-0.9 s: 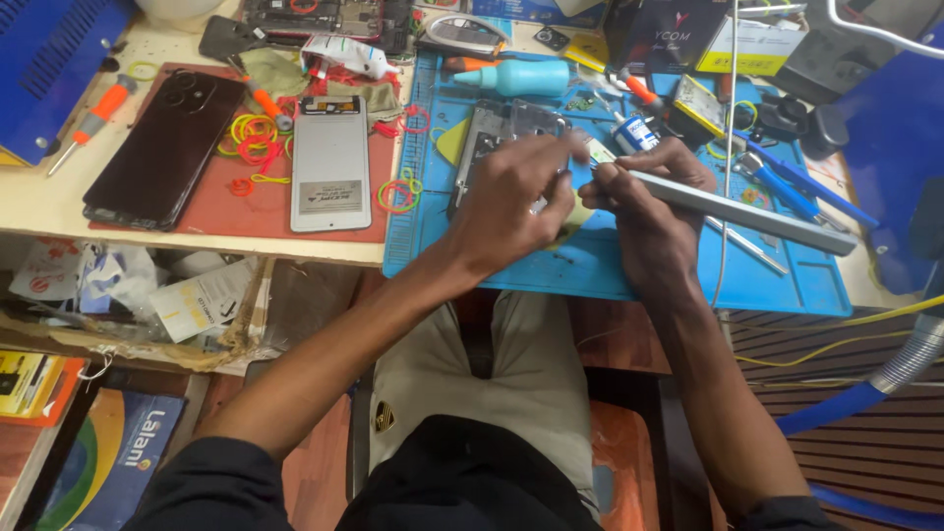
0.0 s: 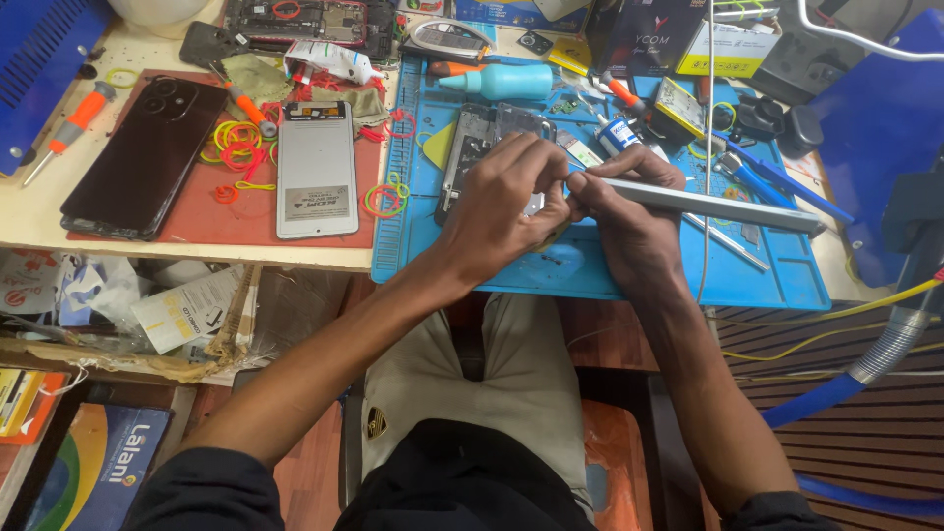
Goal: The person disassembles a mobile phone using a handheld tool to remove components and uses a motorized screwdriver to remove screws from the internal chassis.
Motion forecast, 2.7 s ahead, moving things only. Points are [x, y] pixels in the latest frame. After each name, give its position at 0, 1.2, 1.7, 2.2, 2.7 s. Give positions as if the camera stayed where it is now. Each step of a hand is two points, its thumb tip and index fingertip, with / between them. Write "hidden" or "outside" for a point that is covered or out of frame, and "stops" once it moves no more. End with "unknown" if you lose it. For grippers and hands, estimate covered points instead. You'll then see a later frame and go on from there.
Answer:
gray electric screwdriver: [699, 204] [714, 171] [662, 136] [684, 134] [707, 144]
left hand: [560, 189]/[559, 172] [574, 196]/[577, 171] [541, 162]/[547, 149] [540, 152]/[540, 112] [541, 214]/[498, 86]
right hand: [583, 180]/[596, 180] [635, 145]/[598, 183] [629, 137]/[625, 121] [636, 139]/[657, 113] [666, 131]/[681, 111]

